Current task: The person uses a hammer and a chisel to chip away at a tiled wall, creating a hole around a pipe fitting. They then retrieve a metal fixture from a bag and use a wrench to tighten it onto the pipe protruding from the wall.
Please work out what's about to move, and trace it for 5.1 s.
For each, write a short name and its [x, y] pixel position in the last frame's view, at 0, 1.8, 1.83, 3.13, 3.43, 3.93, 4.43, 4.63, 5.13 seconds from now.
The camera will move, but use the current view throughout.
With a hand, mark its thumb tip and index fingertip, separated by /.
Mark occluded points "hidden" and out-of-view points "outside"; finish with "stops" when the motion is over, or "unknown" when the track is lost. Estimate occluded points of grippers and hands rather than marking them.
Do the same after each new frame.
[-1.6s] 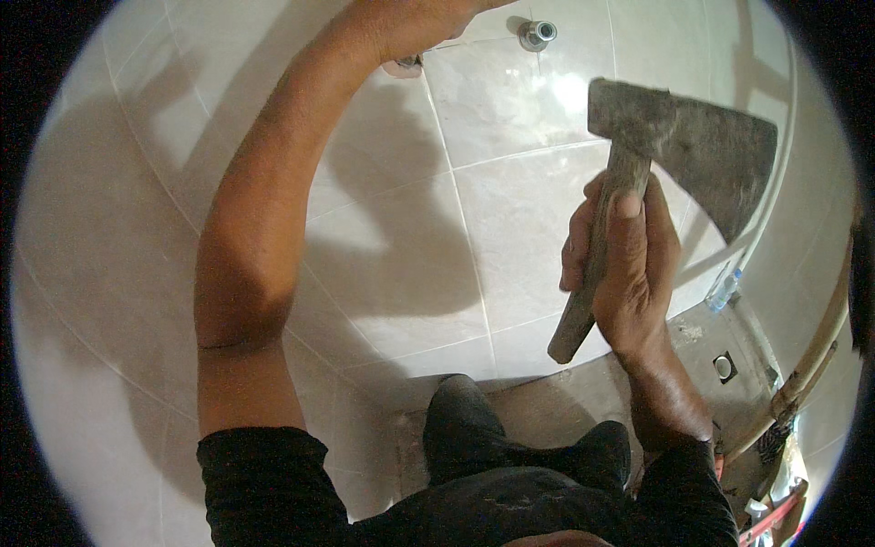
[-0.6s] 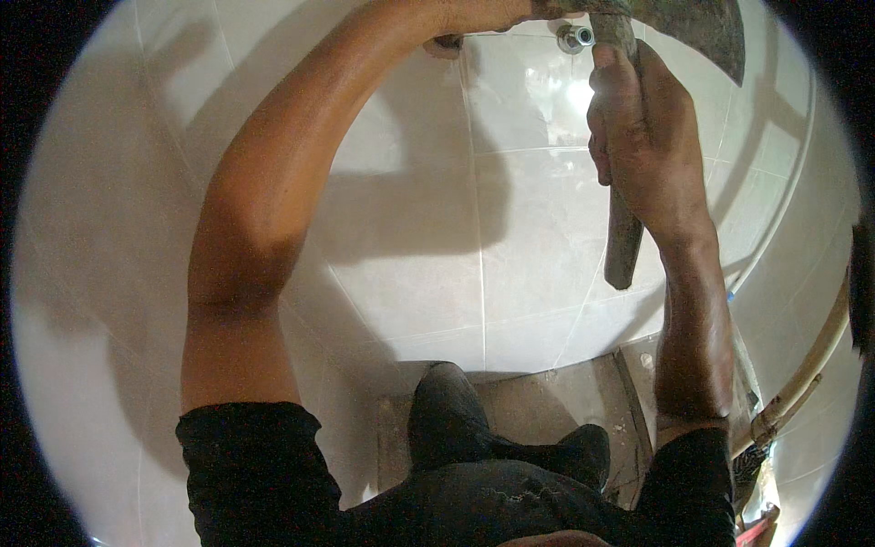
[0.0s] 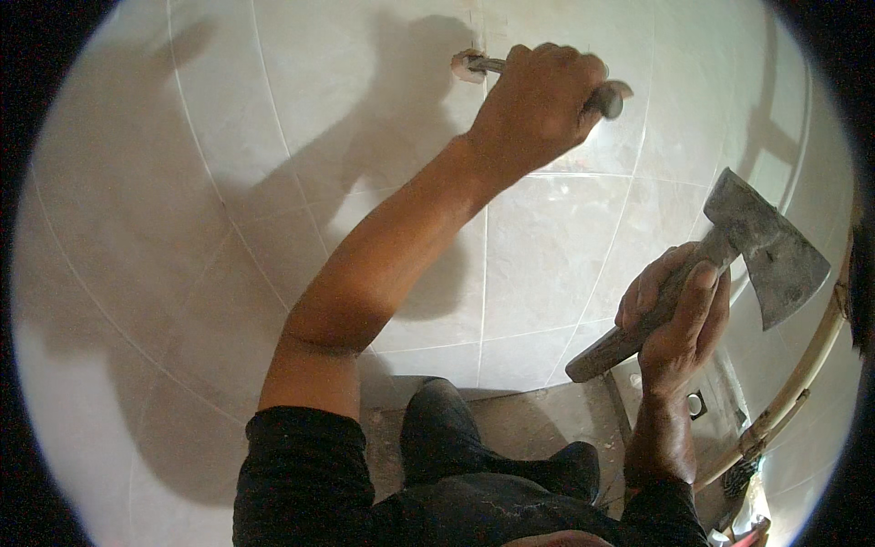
hatchet with wooden handle: [714, 252] [727, 169] [748, 198] [653, 242] [708, 262] [715, 210] [730, 217] [693, 242] [721, 315]
metal chisel: [547, 79] [523, 107] [524, 119] [556, 115] [586, 38] hidden hidden hidden [569, 150]
left hand: [603, 101]/[596, 90] [567, 130]/[565, 117] [563, 154]/[562, 140] [578, 153]/[595, 136] [621, 60]/[598, 65] [647, 38]/[604, 51] [614, 27]/[573, 44] [602, 32]/[564, 49] [629, 190]/[603, 180]
right hand: [715, 263]/[674, 260] [726, 187]/[689, 196] [745, 215]/[705, 218] [625, 254]/[618, 261] [693, 275]/[659, 269] [724, 229]/[679, 220] [726, 56]/[696, 77] [712, 62]/[686, 97] [722, 323]/[684, 320]

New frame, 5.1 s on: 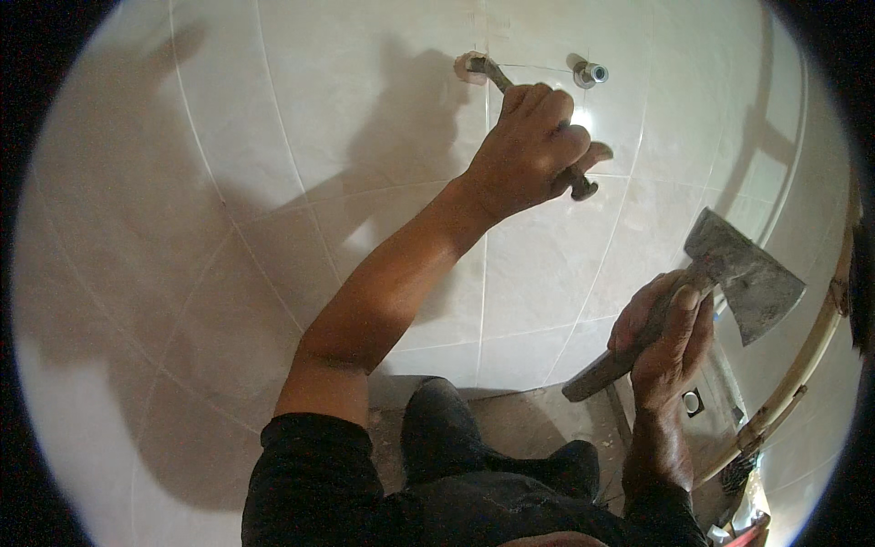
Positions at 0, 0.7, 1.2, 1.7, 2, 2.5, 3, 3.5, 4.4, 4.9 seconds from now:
hatchet with wooden handle: [699, 280] [663, 231] [631, 146] [709, 241] [682, 268] [692, 268] [740, 217] [711, 277] [602, 18] [620, 105]
metal chisel: [533, 126] [531, 98] [529, 76] [465, 44] [529, 75] [532, 54] [551, 56] [545, 78] [492, 40] [514, 51]
left hand: [597, 162]/[568, 152] [587, 103]/[576, 98] [570, 82]/[582, 71] [494, 4]/[484, 54] [570, 79]/[570, 66] [594, 26]/[571, 43] [615, 55]/[616, 52] [628, 87]/[600, 84] [532, 19]/[528, 39] [558, 52]/[538, 44]
right hand: [699, 287]/[660, 288] [668, 248]/[629, 244] [612, 152]/[603, 177] [709, 249]/[661, 258] [681, 275]/[647, 287] [699, 284]/[657, 289] [730, 225]/[689, 229] [706, 288]/[675, 291] [593, 62]/[592, 47] [593, 171]/[587, 167]

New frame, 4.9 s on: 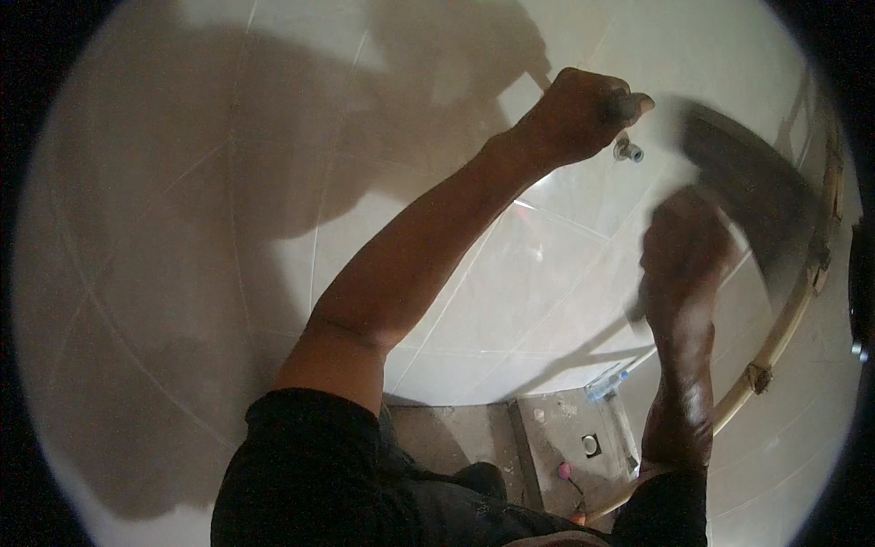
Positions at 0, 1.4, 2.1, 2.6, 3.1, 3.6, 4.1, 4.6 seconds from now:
hatchet with wooden handle: [711, 189] [563, 391] [599, 377] [621, 369] [704, 317] [764, 447] [790, 387] [689, 439]
metal chisel: [602, 104] [624, 114] hidden hidden hidden hidden [631, 240] [661, 243]
left hand: [635, 123]/[620, 109] [706, 94]/[666, 89] [720, 153]/[696, 148] [731, 167]/[705, 160] [725, 170]/[704, 165] [797, 252]/[782, 240] [637, 276]/[641, 267] [678, 282]/[686, 270]
right hand: [687, 217]/[664, 213] [564, 391]/[544, 404] [602, 383]/[575, 392] [627, 373]/[596, 379] [715, 330]/[669, 320] unknown

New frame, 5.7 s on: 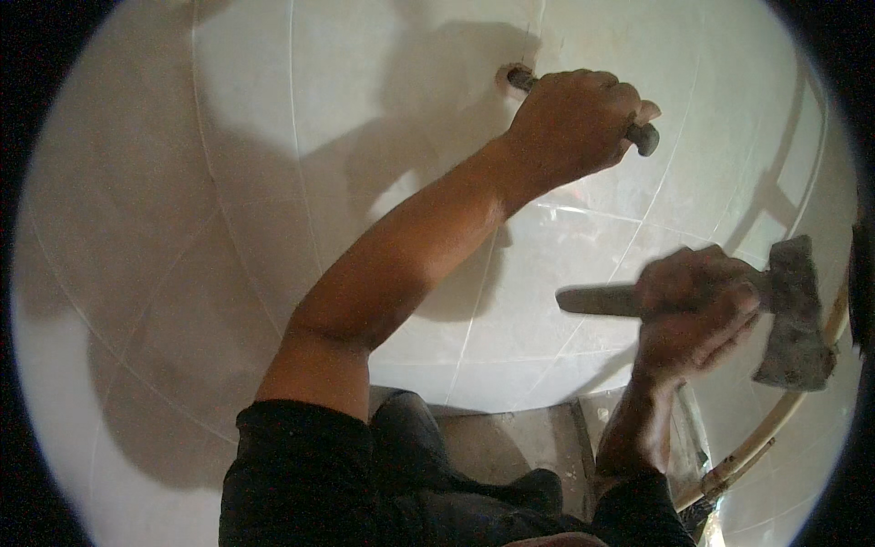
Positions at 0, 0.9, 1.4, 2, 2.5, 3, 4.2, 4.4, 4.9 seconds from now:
hatchet with wooden handle: [752, 293] [713, 216] [720, 322] [715, 279] [741, 257] [758, 340] [627, 356] [632, 357] [743, 290]
metal chisel: [580, 107] [554, 103] [572, 133] [578, 88] [568, 92] [588, 139] [590, 87] [592, 92] [597, 107]
left hand: [622, 122]/[640, 116] [612, 113]/[611, 107] [648, 166]/[643, 157] [626, 90]/[628, 68] [617, 106]/[611, 85] [630, 166]/[629, 151] [667, 58]/[635, 64] [667, 82]/[630, 87] [655, 99]/[618, 115]
right hand: [710, 250]/[670, 261] [685, 218]/[659, 235] [717, 323]/[681, 321] [722, 292]/[683, 283] [702, 202]/[669, 203] [753, 348]/[709, 327] [632, 358]/[604, 372] [637, 358]/[608, 372] [788, 274]/[742, 238]

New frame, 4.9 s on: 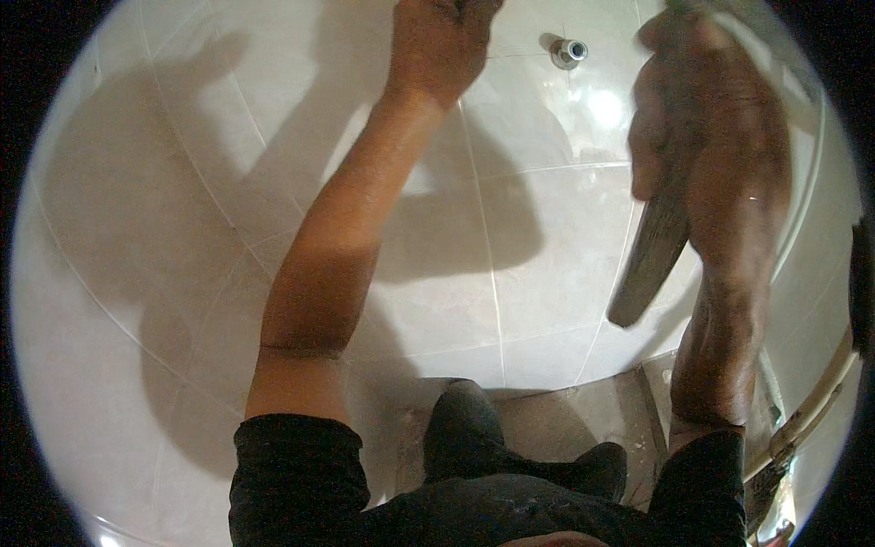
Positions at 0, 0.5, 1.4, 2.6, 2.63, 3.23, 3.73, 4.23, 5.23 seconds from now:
hatchet with wooden handle: [684, 96] [578, 71] [653, 274] [649, 210] [646, 200] [732, 163] [672, 91] [687, 220] outside
metal chisel: [458, 14] [482, 62] [499, 126] [497, 24] [487, 26] [529, 57] [513, 59] [400, 93] [529, 29]
left hand: outside/[485, 9] [523, 45]/[526, 39] [566, 149]/[537, 142] [518, 7]/[495, 44] [520, 11]/[492, 47] [580, 66]/[539, 74] [561, 74]/[523, 82] [402, 57]/[430, 80] [568, 11]/[557, 10]
right hand: [714, 29]/[649, 39] [563, 81]/[575, 83] [648, 276]/[619, 289] [636, 213]/[603, 231] [631, 209]/[599, 229] [694, 141]/[651, 140] [628, 125]/[625, 111] [681, 218]/[641, 245] [656, 17]/[645, 61]

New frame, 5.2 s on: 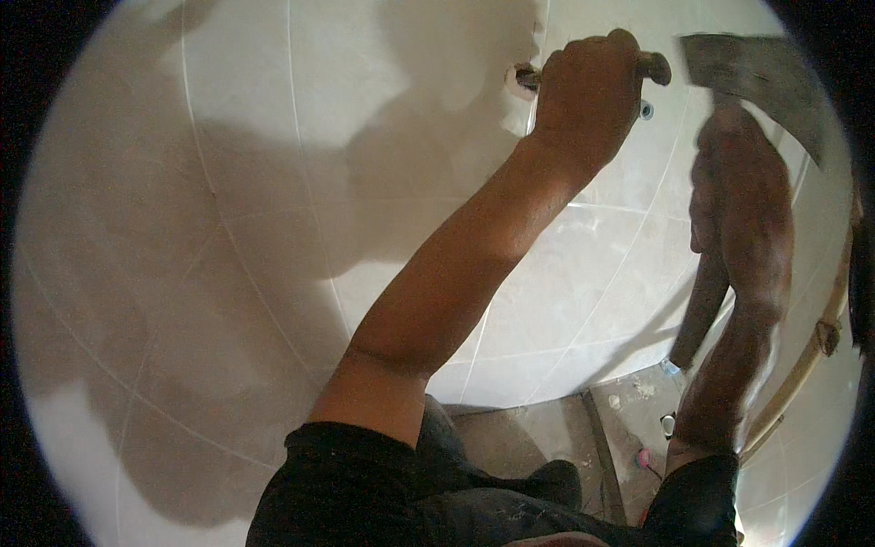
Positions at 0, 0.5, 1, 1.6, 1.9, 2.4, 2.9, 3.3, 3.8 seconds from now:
hatchet with wooden handle: [726, 104] [744, 244] [685, 288] [707, 225] [679, 148] [705, 198] [692, 124] [619, 398] [552, 468]
metal chisel: [591, 72] [558, 147] [546, 120] [551, 48] [540, 59] [550, 78] [557, 95] [495, 202] [451, 98]
left hand: [632, 70]/[623, 65] [612, 199]/[590, 180] [611, 157]/[574, 141] [611, 61]/[590, 67] [609, 19]/[573, 47] [599, 26]/[557, 53] [601, 106]/[597, 101] [533, 208]/[540, 192] [455, 107]/[463, 89]
right hand: [729, 122]/[701, 146] [743, 239]/[699, 251] [679, 287]/[638, 282] [698, 225]/[655, 243] [683, 146]/[648, 164] [677, 27]/[668, 67] [681, 127]/[664, 151] [601, 408]/[608, 397] [541, 480]/[545, 472]

